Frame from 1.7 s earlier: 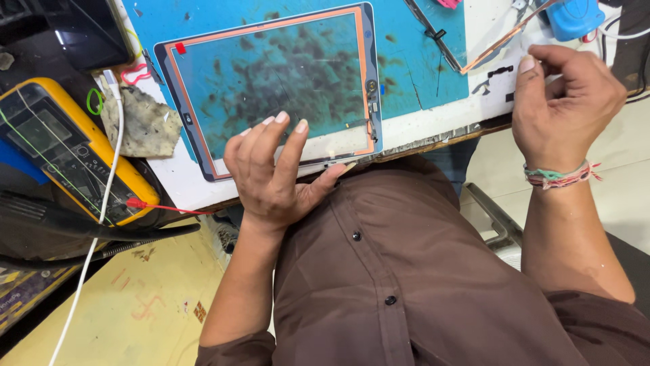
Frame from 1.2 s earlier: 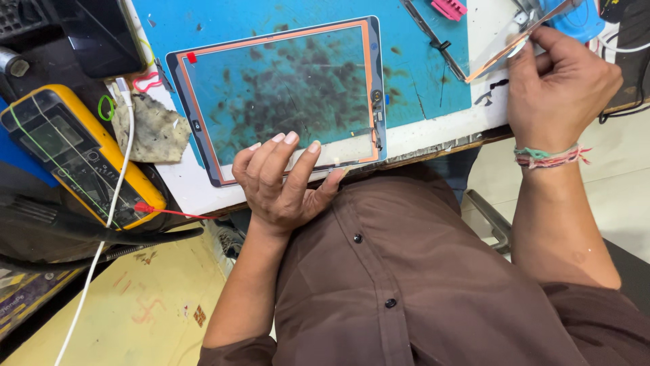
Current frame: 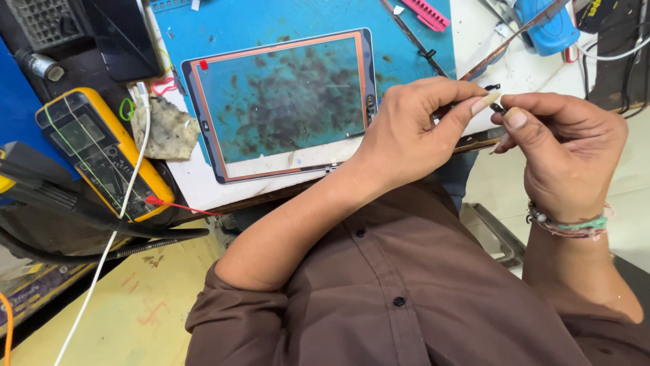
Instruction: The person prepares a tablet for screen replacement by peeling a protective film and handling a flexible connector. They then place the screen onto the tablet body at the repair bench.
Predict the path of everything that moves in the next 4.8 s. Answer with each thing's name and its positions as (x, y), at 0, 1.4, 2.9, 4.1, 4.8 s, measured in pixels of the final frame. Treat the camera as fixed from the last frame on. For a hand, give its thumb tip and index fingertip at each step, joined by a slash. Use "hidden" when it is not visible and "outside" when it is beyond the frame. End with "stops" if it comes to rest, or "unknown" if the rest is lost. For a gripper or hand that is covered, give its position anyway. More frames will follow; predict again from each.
small black metal bracket: (498, 108) (501, 108) (521, 112) (445, 122) (408, 132)
left hand: (479, 104)/(485, 89) (477, 108)/(489, 88) (482, 99)/(483, 89) (434, 132)/(449, 124) (401, 140)/(414, 132)
right hand: (513, 112)/(514, 97) (509, 118)/(517, 110) (527, 125)/(536, 124) (480, 124)/(488, 112) (418, 122)/(435, 110)

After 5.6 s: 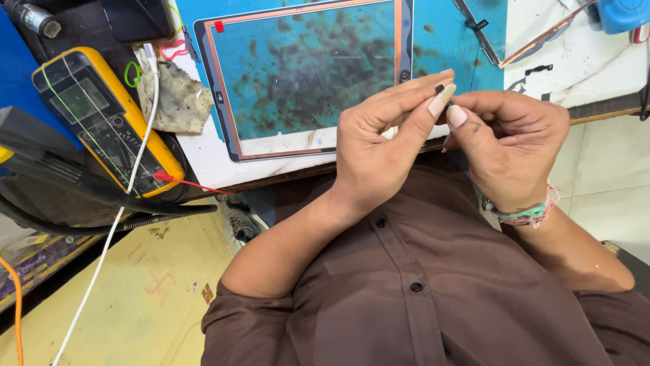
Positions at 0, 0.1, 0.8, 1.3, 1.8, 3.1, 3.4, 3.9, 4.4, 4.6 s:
small black metal bracket: (442, 93) (446, 98) (439, 101) (438, 99) (432, 118) (436, 121) (435, 122) (430, 121) (426, 117) (427, 116)
left hand: (435, 108)/(444, 95) (436, 112)/(444, 99) (436, 112)/(446, 102) (435, 113)/(444, 101) (427, 105)/(427, 101) (416, 117)/(416, 117) (411, 117)/(415, 118) (407, 111)/(411, 117) (408, 110)/(407, 112) (411, 115)/(409, 114)
right hand: (454, 107)/(451, 104) (457, 111)/(454, 104) (455, 122)/(455, 112) (465, 114)/(459, 119) (445, 117)/(441, 127) (458, 123)/(470, 103) (460, 114)/(465, 106) (456, 117)/(462, 107) (460, 118)/(460, 102) (446, 116)/(457, 106)

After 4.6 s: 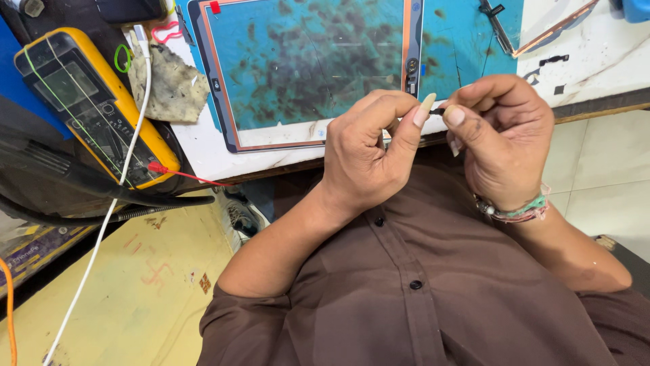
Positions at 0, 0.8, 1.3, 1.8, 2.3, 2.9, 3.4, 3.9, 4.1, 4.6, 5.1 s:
small black metal bracket: (437, 111) (435, 116) (459, 91) (413, 71) (410, 69) (409, 68) (413, 68) (425, 76) (424, 78) (426, 78) (444, 75)
left hand: (422, 109)/(419, 108) (423, 117)/(417, 111) (386, 97)/(384, 86) (389, 109)/(396, 80) (391, 112)/(401, 87) (392, 117)/(406, 79) (392, 118)/(406, 82) (389, 121)/(405, 86) (390, 120)/(404, 85) (390, 118)/(402, 82) (418, 123)/(406, 67)
right hand: (456, 111)/(468, 100) (450, 116)/(461, 103) (456, 97)/(456, 80) (420, 61)/(419, 55) (423, 63)/(424, 54) (416, 62)/(416, 44) (432, 74)/(425, 51) (436, 89)/(441, 67) (437, 83)/(439, 71) (438, 87)/(443, 76) (451, 89)/(467, 82)

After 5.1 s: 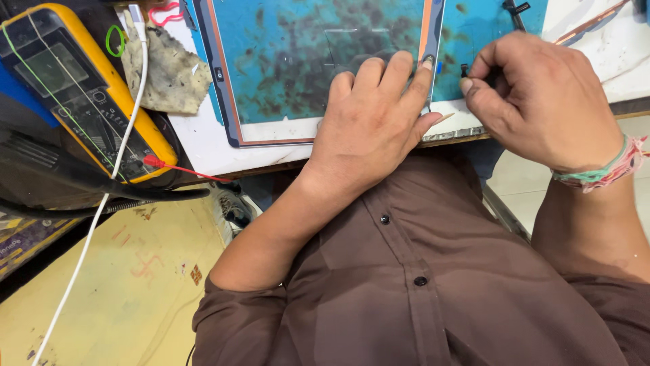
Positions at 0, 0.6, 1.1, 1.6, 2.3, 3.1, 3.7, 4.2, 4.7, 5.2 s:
small black metal bracket: (464, 71) (445, 49) (429, 59) (429, 64) (429, 61) (429, 61) (428, 61) stops
left hand: (435, 121)/(426, 62) (433, 127)/(423, 65) (433, 129)/(423, 65) (431, 135)/(422, 77) (431, 136)/(426, 78) (434, 134)/(430, 73) (434, 132)/(428, 73) (434, 134)/(426, 76) (436, 129)/(426, 74) (435, 128)/(424, 72)
right hand: (471, 87)/(487, 79) (450, 53)/(451, 41) (439, 62)/(442, 45) (435, 61)/(438, 40) (450, 39)/(448, 30) (441, 37)/(450, 37) (438, 34)/(446, 33) (439, 37)/(448, 38) (436, 35)/(445, 36) (427, 45)/(448, 35)

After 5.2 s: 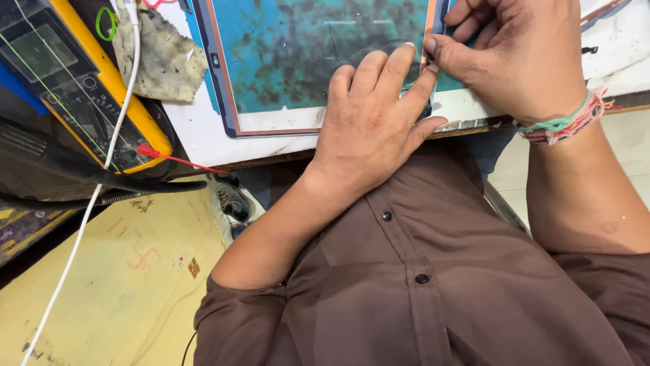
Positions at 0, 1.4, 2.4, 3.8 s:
left hand: (440, 123)/(431, 65) (441, 121)/(432, 65) (439, 130)/(431, 64) (372, 141)/(363, 93)
right hand: (434, 36)/(456, 27) (439, 21)/(453, 20) (447, 26)/(459, 27) (465, 11)/(474, 18)

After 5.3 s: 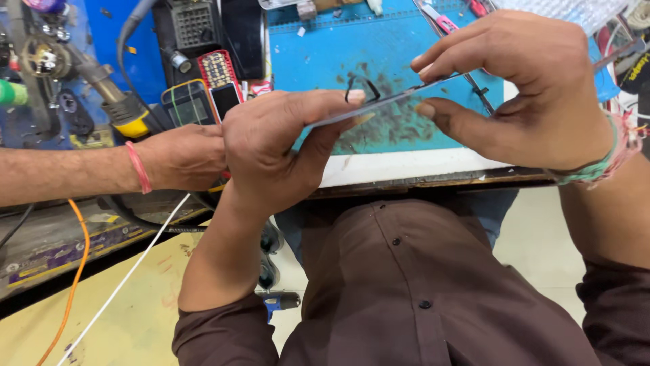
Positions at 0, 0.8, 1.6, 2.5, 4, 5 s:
tablet touchscreen glass panel: (391, 98) (396, 81) (404, 80) (394, 95) (389, 77) (402, 82)
left hand: (347, 116)/(350, 98) (348, 75)/(344, 61) (357, 81)/(350, 67) (354, 107)/(309, 27) (376, 61)/(392, 31) (378, 76)/(408, 47)
right hand: (425, 106)/(431, 72) (449, 53)/(454, 21) (462, 39)/(464, 24) (424, 72)/(426, 47) (453, 74)/(428, 54) (438, 85)/(421, 76)

